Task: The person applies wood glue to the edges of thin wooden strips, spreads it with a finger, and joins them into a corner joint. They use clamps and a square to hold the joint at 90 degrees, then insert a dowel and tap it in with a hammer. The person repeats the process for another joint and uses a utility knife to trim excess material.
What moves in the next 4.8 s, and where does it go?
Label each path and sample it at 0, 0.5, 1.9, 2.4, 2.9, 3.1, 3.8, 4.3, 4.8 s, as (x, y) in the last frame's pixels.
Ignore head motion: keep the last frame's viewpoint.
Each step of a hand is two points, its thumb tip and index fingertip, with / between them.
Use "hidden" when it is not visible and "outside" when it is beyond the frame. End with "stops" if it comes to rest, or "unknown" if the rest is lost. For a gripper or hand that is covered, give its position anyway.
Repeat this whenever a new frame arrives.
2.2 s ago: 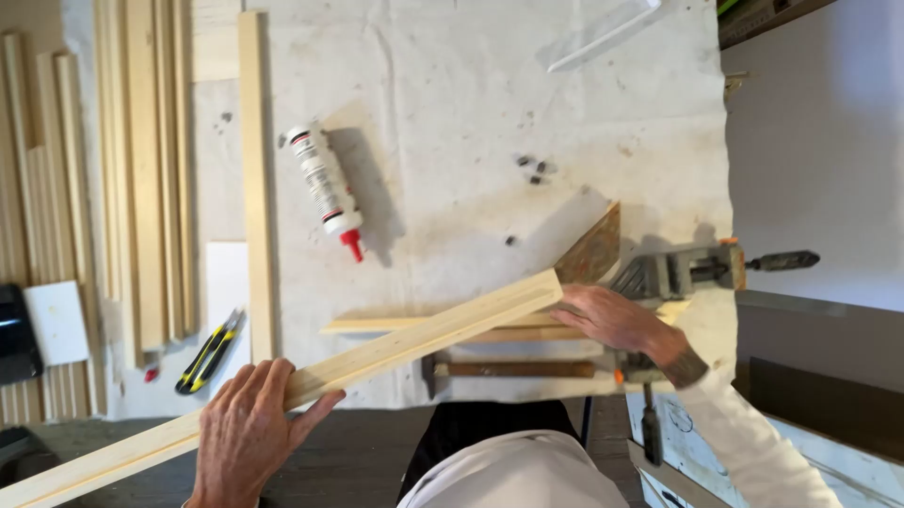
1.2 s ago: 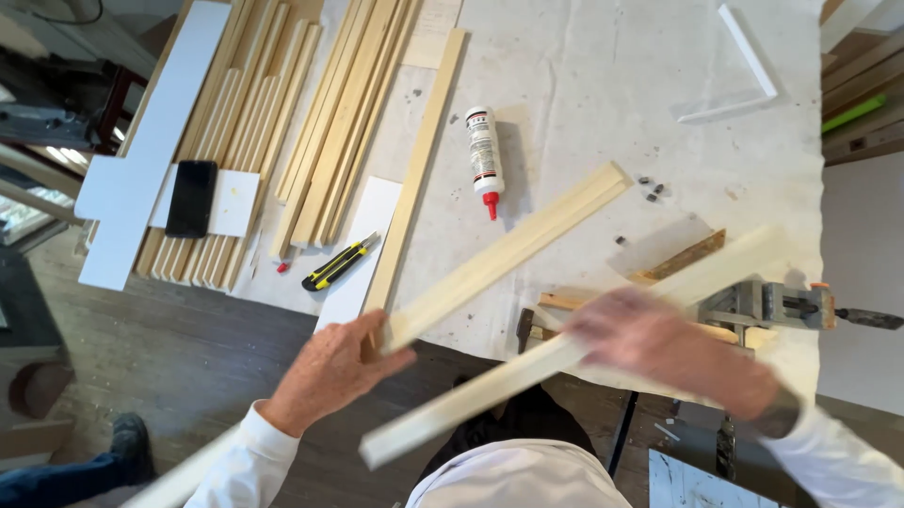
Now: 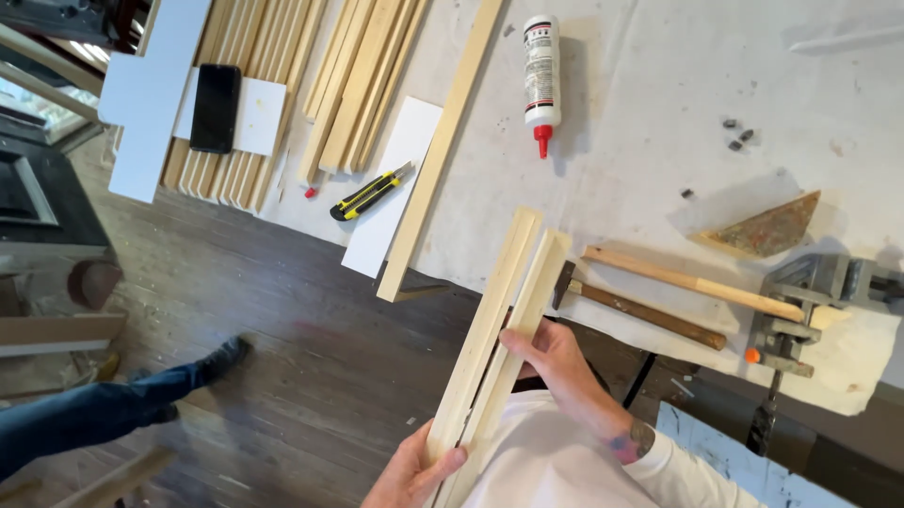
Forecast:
long pale wooden strip: (463, 388) (471, 369) (508, 353) (524, 338) (523, 335) (522, 335) (522, 329) (507, 344) (477, 368)
shorter pale wooden strip: (501, 378) (502, 375) (543, 363) (560, 341) (558, 337) (557, 336) (556, 331) (547, 348) (528, 351)
left hand: (463, 447)/(472, 418) (450, 442)/(436, 383) (527, 427)/(491, 380) (549, 411)/(508, 370) (553, 410)/(509, 371) (550, 409)/(509, 371) (548, 401)/(509, 362) (534, 420)/(501, 361) (558, 345)/(523, 293)
right hand: (503, 338)/(494, 328) (496, 342)/(492, 346) (552, 302)/(585, 321) (562, 281)/(560, 257) (558, 279)/(568, 269) (560, 279)/(564, 270) (553, 270)/(577, 266) (624, 268)/(557, 221) (617, 279)/(529, 224)

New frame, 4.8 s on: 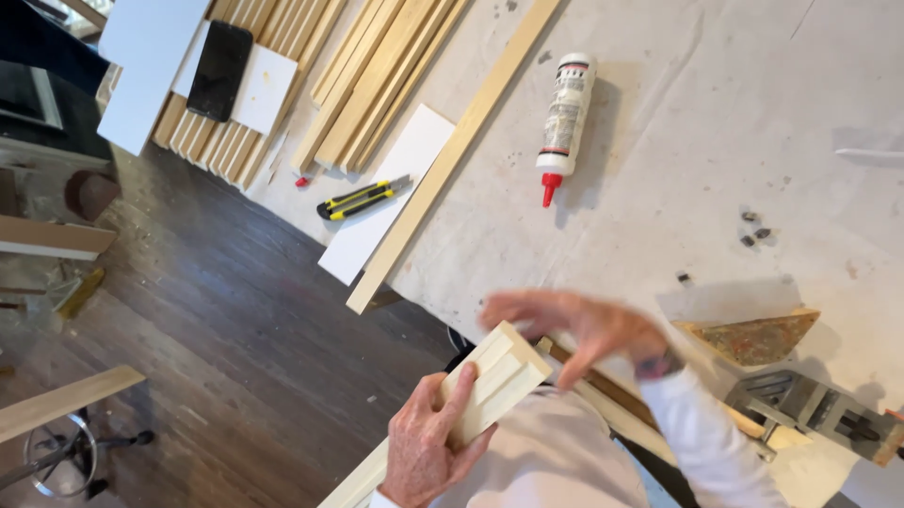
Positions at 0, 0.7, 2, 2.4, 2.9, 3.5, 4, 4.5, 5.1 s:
long pale wooden strip: (403, 435) (363, 438) (320, 478) (302, 494) (294, 493) (293, 491) (297, 489) (299, 453) (301, 475)
shorter pale wooden strip: (455, 435) (414, 437) (369, 491) outside outside outside (346, 506) (363, 461) (348, 479)
white glue bottle with red nozzle: (565, 119) (686, 97) (716, 286) (609, 312) (605, 289) (607, 297) (602, 339) (795, 348) (657, 294)
left hand: (492, 427)/(469, 367) (460, 418)/(442, 360) (438, 463)/(426, 398) (436, 470)/(424, 405) (435, 468)/(423, 398) (436, 466)/(422, 397) (436, 464)/(422, 394) (417, 450)/(395, 386) (424, 448)/(405, 382)
right hand: (559, 392)/(490, 302) (670, 102)/(655, 93) (754, 320)/(685, 229) (655, 312)/(577, 262) (627, 280)/(583, 248) (635, 295)/(589, 242) (634, 357)/(586, 274) (576, 299)/(592, 266) (680, 321)/(662, 239)

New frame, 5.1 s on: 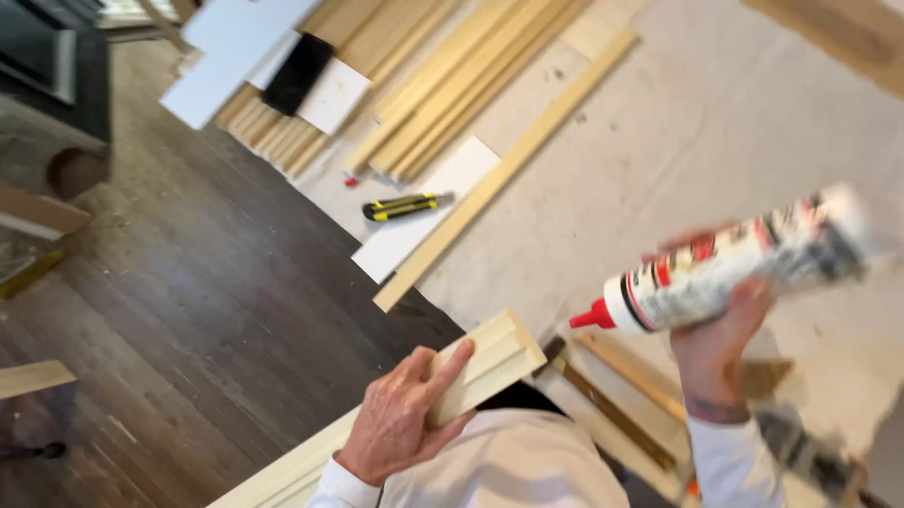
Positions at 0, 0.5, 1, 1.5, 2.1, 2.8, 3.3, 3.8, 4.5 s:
long pale wooden strip: (353, 421) (335, 430) (334, 428) (335, 433) (349, 431) (392, 387) (361, 401) (339, 418) (340, 423)
shorter pale wooden strip: (398, 430) (383, 452) (381, 451) (383, 457) (400, 454) (436, 406) (399, 425) (378, 450) (383, 461)
white glue bottle with red nozzle: (734, 264) (701, 231) (702, 230) (707, 223) (709, 206) (590, 158) (602, 165) (617, 164) (617, 164)
left hand: (474, 411)/(467, 344) (484, 420)/(481, 347) (481, 422)/(480, 349) (482, 430)/(484, 358) (489, 435)/(491, 362) (453, 421)/(438, 349) (456, 416)/(450, 341) (459, 448)/(464, 363) (465, 470)/(473, 379)
right hand: (750, 288)/(717, 240) (744, 218)/(669, 204) (740, 221)/(687, 189) (738, 222)/(680, 189) (706, 229)/(702, 172) (576, 186)/(606, 148) (592, 210)/(628, 170) (576, 356)/(538, 332) (589, 364)/(543, 357)

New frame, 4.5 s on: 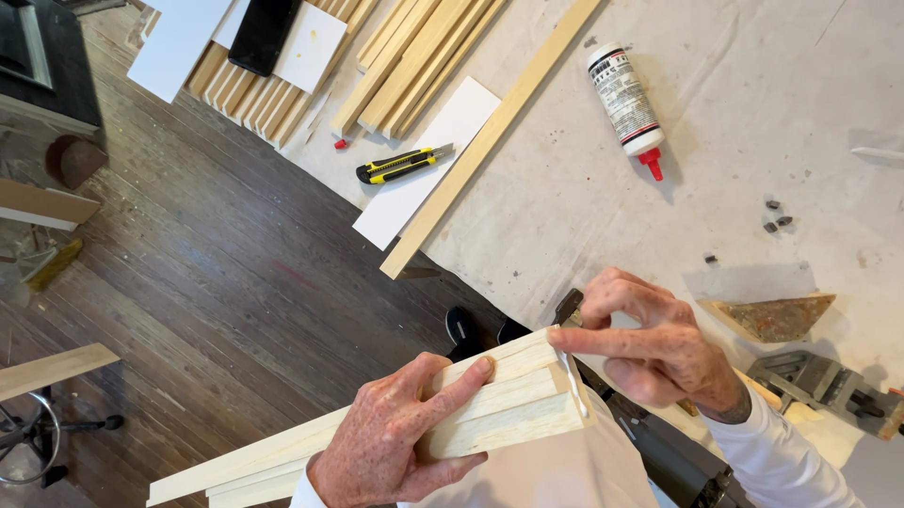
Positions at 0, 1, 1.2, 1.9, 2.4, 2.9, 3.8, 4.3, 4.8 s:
long pale wooden strip: (350, 421) (349, 421) (347, 423) (353, 427) (355, 433) (359, 437) (355, 438) (348, 439) (346, 436)
shorter pale wooden strip: (398, 454) (397, 456) (397, 457) (400, 465) (404, 471) (407, 475) (401, 476) (397, 476) (394, 473)
left hand: (485, 454)/(484, 363) (483, 457)/(484, 368) (484, 457)/(484, 365) (486, 466)/(488, 370) (493, 469)/(494, 378) (495, 474)/(495, 381) (490, 472)/(490, 383) (488, 471)/(487, 379) (484, 467)/(483, 378)
right hand: (608, 338)/(556, 338) (630, 357)/(561, 331) (642, 344)/(581, 331) (684, 417)/(581, 380) (704, 448)/(593, 398) (723, 454)/(597, 408) outside/(639, 459) (714, 490)/(574, 417) (767, 507)/(606, 413)

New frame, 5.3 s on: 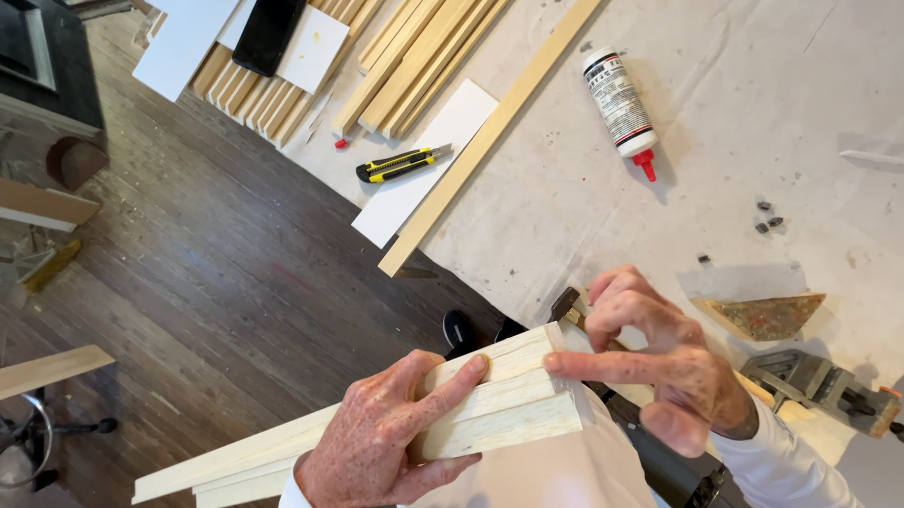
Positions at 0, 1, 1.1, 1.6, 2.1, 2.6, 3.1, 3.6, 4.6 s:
long pale wooden strip: (343, 416) (344, 414) (341, 417) (342, 418) (346, 421) (351, 420) (344, 417) (331, 405) (338, 378)
shorter pale wooden strip: (390, 453) (389, 452) (387, 456) (389, 459) (393, 463) (396, 463) (387, 455) (378, 436) (382, 402)
left hand: (476, 453)/(479, 362) (476, 457)/(479, 364) (474, 458)/(478, 365) (475, 462)/(478, 368) (481, 465)/(486, 371) (477, 470)/(483, 374) (477, 457)/(483, 365) (470, 416)/(468, 331) (474, 370)/(467, 293)
right hand: (661, 417)/(553, 363) (669, 433)/(560, 375) (686, 434)/(571, 357) (651, 381)/(569, 325) (643, 352)/(547, 305) (662, 379)/(575, 313) (675, 418)/(581, 344) (632, 382)/(545, 326) (628, 351)/(550, 292)

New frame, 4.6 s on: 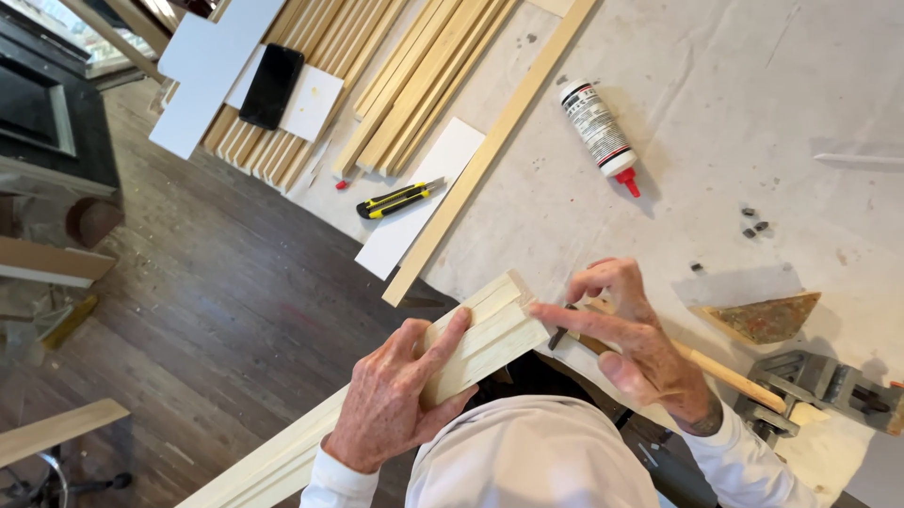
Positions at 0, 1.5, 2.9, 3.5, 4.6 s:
long pale wooden strip: (346, 402) (340, 416) (334, 410) (348, 404) (454, 224)
shorter pale wooden strip: (388, 423) (385, 439) (383, 434) (393, 431) (459, 298)
left hand: (475, 388)/(462, 314) (479, 408)/(469, 329) (475, 413)/(467, 331) (472, 415)/(461, 326) (570, 479)/(609, 501)
right hand: (608, 355)/(536, 307) (645, 347)/(542, 307) (671, 365)/(548, 308) (662, 387)/(574, 297) (509, 395)/(546, 279)

